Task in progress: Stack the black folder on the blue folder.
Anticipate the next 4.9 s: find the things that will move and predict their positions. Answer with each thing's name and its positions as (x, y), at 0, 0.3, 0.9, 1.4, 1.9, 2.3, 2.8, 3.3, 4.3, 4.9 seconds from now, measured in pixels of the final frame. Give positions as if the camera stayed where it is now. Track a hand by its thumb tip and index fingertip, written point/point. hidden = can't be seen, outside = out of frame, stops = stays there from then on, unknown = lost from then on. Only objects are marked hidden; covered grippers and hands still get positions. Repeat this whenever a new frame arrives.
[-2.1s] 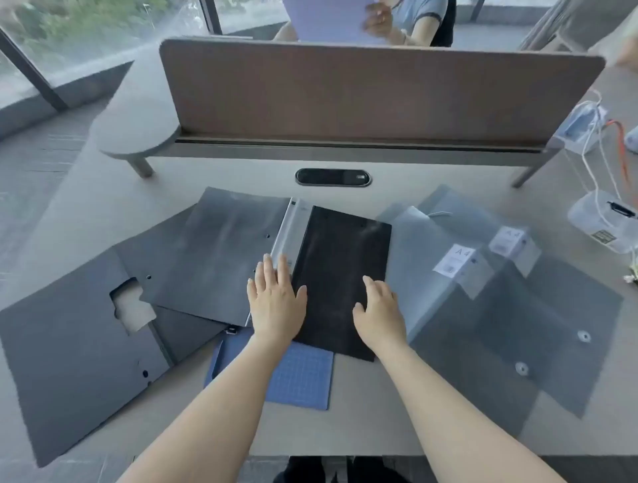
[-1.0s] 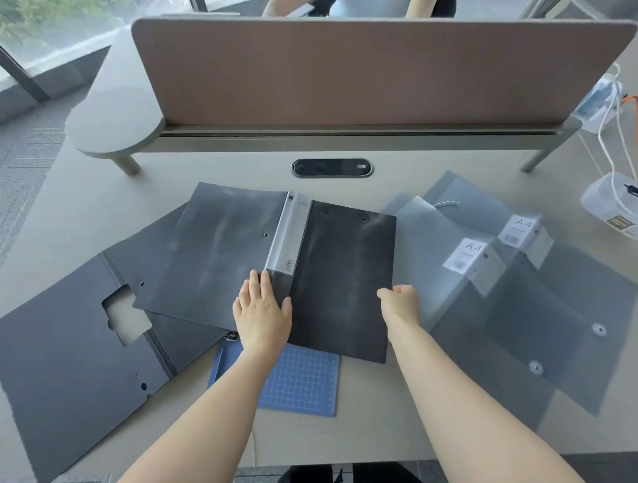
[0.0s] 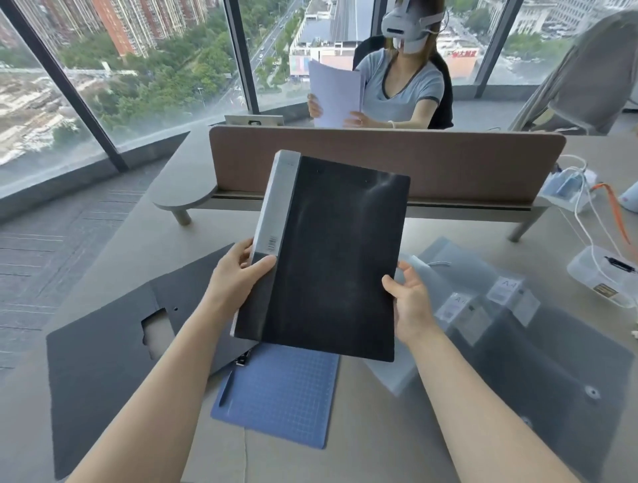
black folder with grey spine: (325, 257) (319, 252) (331, 294) (338, 346) (339, 360) (337, 361) (340, 334) stops
black folder with spine cutout: (125, 354) (125, 354) (125, 354) (125, 354) (125, 354) (125, 354) (125, 354) (137, 328) (128, 310) (111, 261)
left hand: (272, 258)/(267, 238) (274, 255)/(273, 243) (292, 295)/(291, 287) (306, 348)/(298, 345) (308, 361)/(289, 361) (304, 355)/(283, 350) (232, 343)/(212, 327) (211, 350)/(183, 332) (170, 342)/(147, 337) (100, 314)/(86, 307)
right hand: (380, 279)/(381, 258) (377, 272)/(376, 250) (384, 295)/(386, 280) (391, 351)/(387, 332) (383, 365)/(397, 355) (371, 344)/(379, 328) (283, 317)/(282, 299) (264, 313)/(269, 295) (258, 290)/(248, 288) (224, 261)/(212, 255)

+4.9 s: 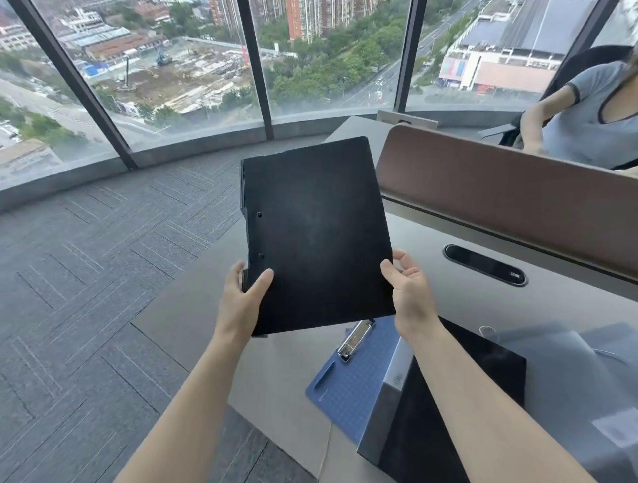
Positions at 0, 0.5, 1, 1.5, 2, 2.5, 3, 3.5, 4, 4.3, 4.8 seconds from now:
black folder with grey spine: (478, 383) (478, 383) (478, 383) (478, 383) (478, 383) (478, 383) (404, 359) (386, 344) (361, 326) (362, 324) (350, 319)
black folder with spine cutout: (317, 237) (362, 247) (460, 325) (467, 396) (463, 409) (457, 409) (453, 407) (430, 392) (397, 378) (399, 371) (387, 364)
left hand: (270, 270)/(256, 258) (318, 289)/(314, 275) (406, 343)/(405, 331) (417, 405)/(410, 395) (411, 421)/(400, 414) (401, 429)/(373, 407) (399, 387)/(380, 388) (378, 373)/(367, 363) (349, 356)/(342, 348) (351, 352)/(344, 345) (342, 347)/(335, 341)
right hand: (380, 262)/(373, 253) (427, 282)/(422, 273) (516, 373)/(518, 351) (516, 466)/(519, 466) outside/(538, 481) outside (516, 472)/(524, 478) (488, 447)/(493, 437) (453, 439)/(463, 435) (456, 435)/(464, 430) (445, 428)/(457, 419)

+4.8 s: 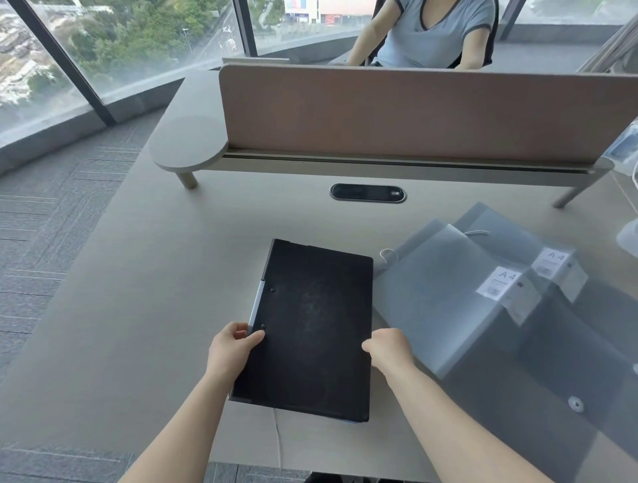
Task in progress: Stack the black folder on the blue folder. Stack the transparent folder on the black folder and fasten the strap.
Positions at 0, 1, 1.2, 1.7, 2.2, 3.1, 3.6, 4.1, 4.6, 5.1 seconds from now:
black folder with grey spine: (256, 303) (215, 304) (215, 305) (215, 309) (215, 309) hidden hidden hidden hidden hidden
black folder with spine cutout: (311, 327) (276, 321) (275, 320) (257, 312) stops
transparent folder with strap: (483, 327) (483, 327) (483, 327) (483, 327) (483, 327) (483, 327) (490, 327) (481, 323) (505, 321) (512, 290)
left hand: (261, 332)/(254, 328) (225, 334)/(218, 332) (224, 334)/(216, 332) (266, 296)/(259, 282) (425, 311)/(415, 291) (481, 343)/(462, 303) (479, 343)/(463, 310) (468, 331)/(453, 304) (458, 312)/(432, 284) (465, 271)/(450, 259)
right hand: (376, 357)/(383, 345) (335, 340)/(333, 328) (334, 339)/(333, 326) (375, 321)/(372, 311) (496, 331)/(501, 306) (592, 383)/(614, 373) (612, 392)/(614, 387) (600, 392)/(597, 378) (614, 362)/(616, 343) (581, 296)/(594, 282)

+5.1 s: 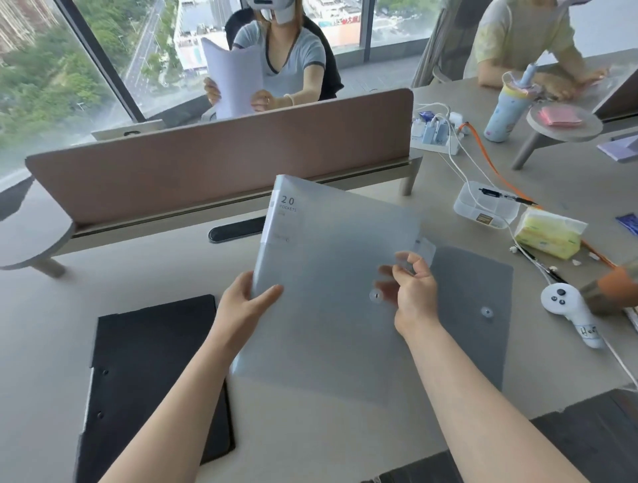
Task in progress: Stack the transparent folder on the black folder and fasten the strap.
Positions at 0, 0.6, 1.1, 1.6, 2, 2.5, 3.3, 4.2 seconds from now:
transparent folder with strap: (329, 289) (265, 296) (251, 313) (234, 364) (233, 375) (235, 371) stops
left hand: (281, 287)/(275, 278) (218, 306)/(219, 291) (205, 321)/(207, 313) (200, 367)/(199, 365) (200, 380)/(194, 385) (208, 380)/(193, 351) (249, 388)/(249, 349) (248, 390)/(249, 349)
right hand: (396, 272)/(394, 259) (335, 262)/(331, 251) (308, 304)/(301, 312) (308, 366)/(309, 369) (302, 372)/(311, 377) (302, 359)/(299, 365) (280, 338)/(282, 344) (304, 352)/(301, 363)

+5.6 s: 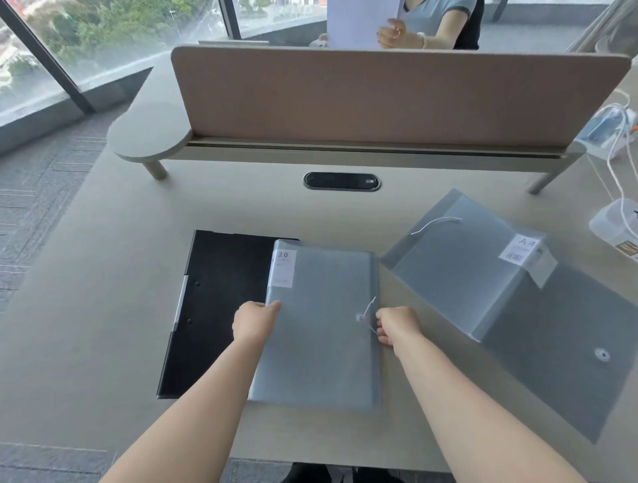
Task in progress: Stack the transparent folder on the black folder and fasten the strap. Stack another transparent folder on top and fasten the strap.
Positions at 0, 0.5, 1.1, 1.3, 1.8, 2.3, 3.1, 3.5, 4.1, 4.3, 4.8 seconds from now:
transparent folder with strap: (319, 324) (270, 310) (250, 313) (252, 312) (229, 298) stops
transparent folder with strap: (508, 299) (508, 299) (508, 299) (508, 299) (508, 299) (508, 299) (508, 299) (501, 294) (493, 290) (493, 289) (507, 268)
left hand: (277, 308)/(266, 318) (214, 287)/(213, 294) (190, 297)/(185, 295) (190, 298)/(185, 294) (195, 281)/(184, 268) (329, 277)/(333, 266) (499, 313)/(484, 279) (498, 313)/(485, 279) (486, 309)/(469, 276) (482, 308)/(467, 277) (480, 269)/(453, 246)
right hand: (380, 322)/(375, 323) (333, 314)/(325, 313) (303, 310)/(300, 311) (304, 309)/(300, 311) (313, 309)/(312, 301) (401, 304)/(394, 296) (582, 345)/(597, 338) (616, 358)/(634, 362) (615, 362)/(625, 358) (617, 358)/(619, 344) (625, 318)/outside

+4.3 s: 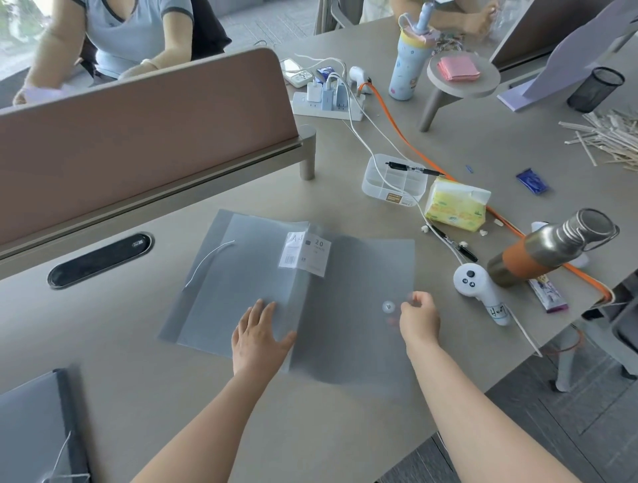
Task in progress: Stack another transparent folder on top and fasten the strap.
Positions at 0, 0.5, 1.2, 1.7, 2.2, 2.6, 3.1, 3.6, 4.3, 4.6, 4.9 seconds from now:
transparent folder with strap: (299, 301) (284, 287) (182, 306) (131, 343) (126, 395) (148, 417) (147, 426) (147, 423) (158, 413) stops
left hand: (291, 330)/(271, 303) (249, 310)/(226, 292) (80, 369)/(88, 349) (19, 425)/(37, 399) (34, 462)/(50, 443) (78, 466)/(80, 467) (86, 475)/(53, 472) (143, 449)/(135, 408) (177, 445)/(169, 395) stops
right hand: (408, 311)/(404, 299) (386, 286)/(384, 273) (265, 294)/(261, 284) (215, 318)/(209, 308) (191, 367)/(180, 376) (209, 398)/(214, 408) (225, 409)/(228, 418) (222, 410)/(221, 420) (206, 368)/(208, 376) (180, 389)/(185, 390) (193, 401)/(196, 412)

